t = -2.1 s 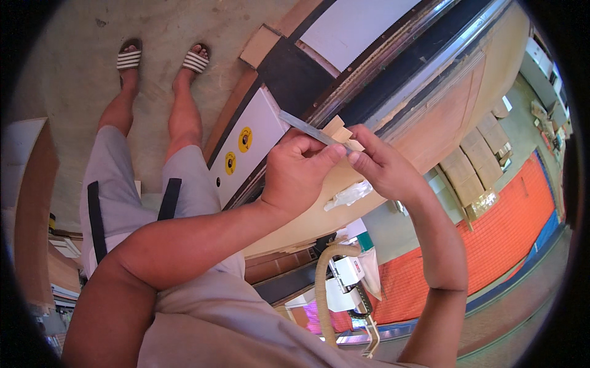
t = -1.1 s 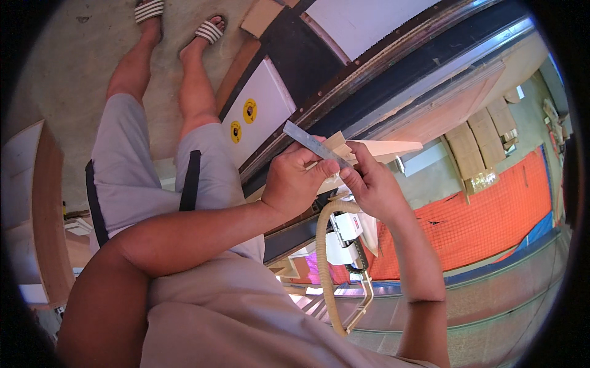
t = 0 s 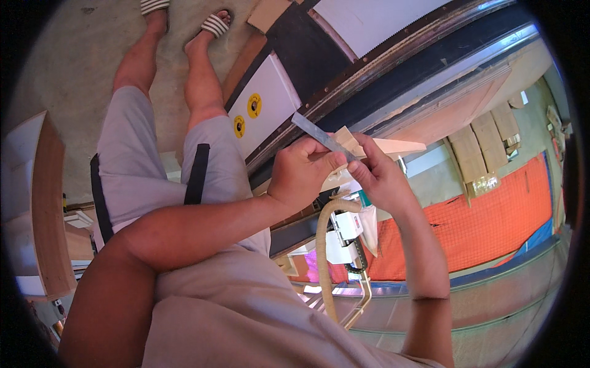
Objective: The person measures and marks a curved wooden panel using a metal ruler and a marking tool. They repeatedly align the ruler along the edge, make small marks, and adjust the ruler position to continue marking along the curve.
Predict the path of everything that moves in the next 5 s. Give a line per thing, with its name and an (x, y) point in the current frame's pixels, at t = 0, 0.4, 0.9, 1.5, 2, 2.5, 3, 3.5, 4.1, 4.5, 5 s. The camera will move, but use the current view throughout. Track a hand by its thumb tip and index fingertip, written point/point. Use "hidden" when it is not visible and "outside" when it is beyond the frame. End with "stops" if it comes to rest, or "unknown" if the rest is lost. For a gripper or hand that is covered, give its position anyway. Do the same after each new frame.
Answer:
metal ruler: (327, 141) (327, 140) (328, 135) (385, 114) (385, 106) (370, 104) (370, 108) (381, 118) (342, 133) (331, 149) (333, 157)
left hand: (342, 153)/(335, 149) (341, 155)/(332, 149) (337, 148)/(331, 152) (337, 117)/(335, 115) (347, 129)/(348, 122) (347, 127)/(347, 122) (346, 124)/(345, 119) (349, 80)/(343, 70) (310, 104)/(313, 85) (329, 158)/(337, 130) (335, 163)/(338, 136)
right hand: (347, 162)/(348, 138) (346, 160)/(346, 139) (346, 156)/(347, 146) (406, 132)/(389, 112) (378, 138)/(379, 111) (368, 139)/(367, 110) (360, 137)/(355, 124) (391, 134)/(367, 120) (363, 167)/(353, 146) (353, 174)/(349, 146) (354, 173)/(350, 147)

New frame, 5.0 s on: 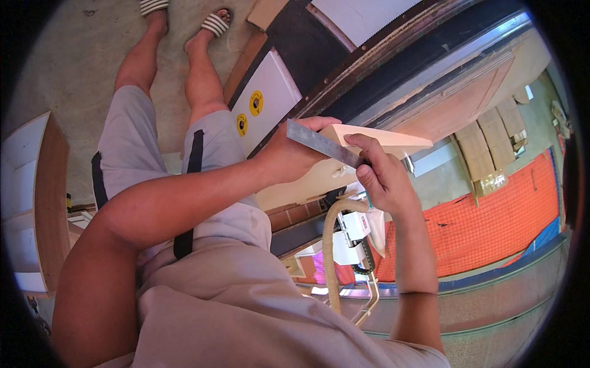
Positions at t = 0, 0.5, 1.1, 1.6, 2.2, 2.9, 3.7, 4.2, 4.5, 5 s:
metal ruler: (332, 149) (331, 149) (335, 131) (394, 118) (345, 197) (265, 209) (171, 130) (200, 77) (188, 98) (238, 151)
left hand: (335, 155)/(338, 127) (333, 156)/(338, 127) (337, 149)/(338, 130) (329, 142)/(338, 121) (307, 139)/(339, 128) (304, 113)/(311, 119) (309, 123)/(333, 128) (311, 124)/(340, 135) (304, 122)/(339, 150) (300, 128)/(334, 161)
right hand: (355, 165)/(351, 138) (353, 166)/(348, 143) (361, 155)/(349, 141) (409, 144)/(375, 126) (345, 212)/(329, 189) (261, 220)/(254, 201) (163, 138)/(165, 108) (186, 76)/(195, 62) (173, 90)/(183, 82) (196, 143)/(229, 178)

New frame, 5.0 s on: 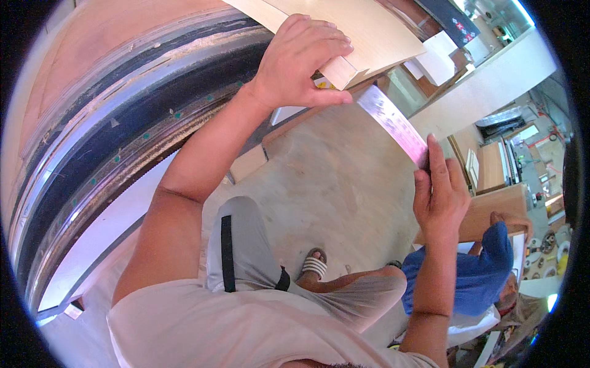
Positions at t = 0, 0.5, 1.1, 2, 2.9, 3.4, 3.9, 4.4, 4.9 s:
metal ruler: (404, 134) (385, 109) (380, 92) (371, 86) (371, 88) (368, 80) (372, 160) (324, 218) (320, 216)
left hand: (347, 95)/(350, 48) (347, 108)/(358, 55) (348, 97)/(358, 54) (344, 93)/(359, 56) (341, 97)/(360, 55) (341, 90)/(358, 54) (332, 121)/(356, 40) (339, 72)/(346, 63) (326, 61)/(336, 59)
right hand: (416, 171)/(430, 137) (421, 142)/(410, 98) (421, 118)/(399, 72) (414, 102)/(394, 73) (406, 113)/(391, 74) (400, 99)/(387, 67) (390, 188)/(397, 159) (332, 230)/(334, 215) (329, 228)/(330, 212)

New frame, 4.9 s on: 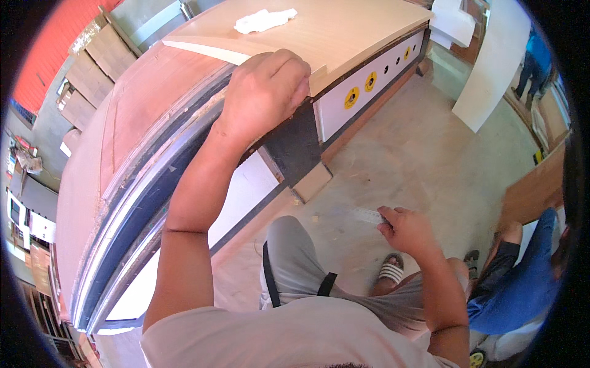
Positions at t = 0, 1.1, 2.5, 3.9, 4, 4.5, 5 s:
metal ruler: (372, 217) (368, 201) (336, 48) (283, 98) (277, 99) (257, 103) (274, 94)
left hand: (297, 78)/(299, 72) (308, 106)/(307, 62) (311, 84)/(312, 64) (313, 83)/(312, 61) (314, 83)/(313, 61) (317, 86)/(311, 59) (316, 87)/(309, 58)
right hand: (382, 227)/(382, 211) (387, 219)/(387, 206) (317, 72)/(317, 72) (310, 122)/(314, 73) (308, 125)/(313, 74) (287, 133)/(314, 77) (301, 128)/(325, 74)

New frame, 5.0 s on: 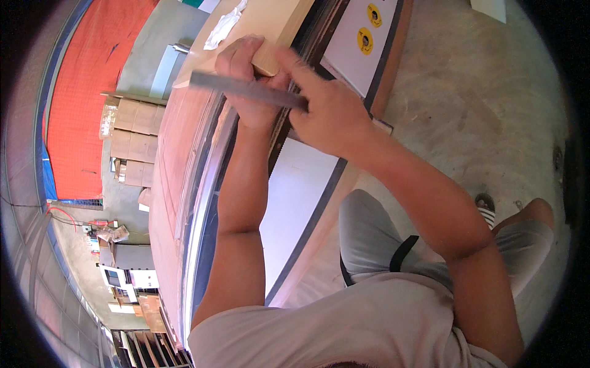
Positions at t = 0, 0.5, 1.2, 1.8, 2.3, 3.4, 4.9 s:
metal ruler: (254, 91) (250, 110) (339, 25) (340, 17) (295, 39) (295, 55) (292, 68)
left hand: (293, 58)/(258, 39) (296, 55)/(260, 39) (285, 70)/(260, 39) (263, 68)/(262, 39) (266, 66)/(259, 37) (268, 70)/(261, 39) (283, 68)/(263, 39)
right hand: (304, 105)/(287, 42) (298, 116)/(273, 54) (323, 59)/(323, 30) (343, 49)/(346, 61) (304, 69)/(313, 70) (293, 65)/(304, 61) (296, 79)/(298, 63)

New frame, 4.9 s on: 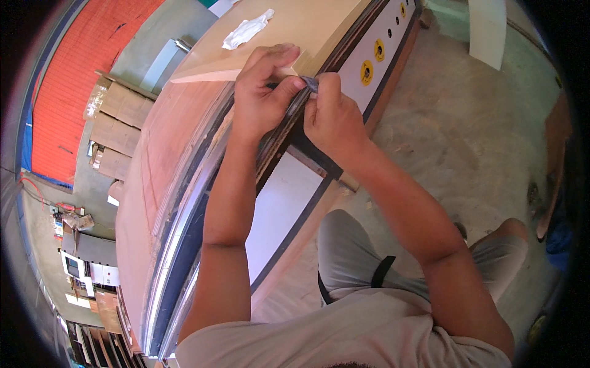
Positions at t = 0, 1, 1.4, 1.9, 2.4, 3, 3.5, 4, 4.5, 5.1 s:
metal ruler: (312, 85) (327, 80) (310, 69) (315, 66) (333, 68) (347, 81) (355, 88) (393, 110) (375, 128) (386, 127)
left hand: (307, 83)/(295, 52) (317, 97)/(292, 49) (309, 86)/(296, 51) (303, 81)/(295, 51) (301, 81)/(296, 51) (305, 75)/(288, 47) (306, 83)/(288, 53) (286, 83)/(282, 59) (276, 91)/(278, 70) (278, 100)/(279, 71)
right hand: (312, 96)/(319, 81) (322, 94)/(331, 69) (317, 83)/(314, 51) (318, 79)/(316, 49) (325, 72)/(327, 45) (323, 65)/(337, 49) (341, 42)/(353, 33) (388, 115)/(386, 106) (374, 132)/(372, 127) (386, 131)/(382, 123)

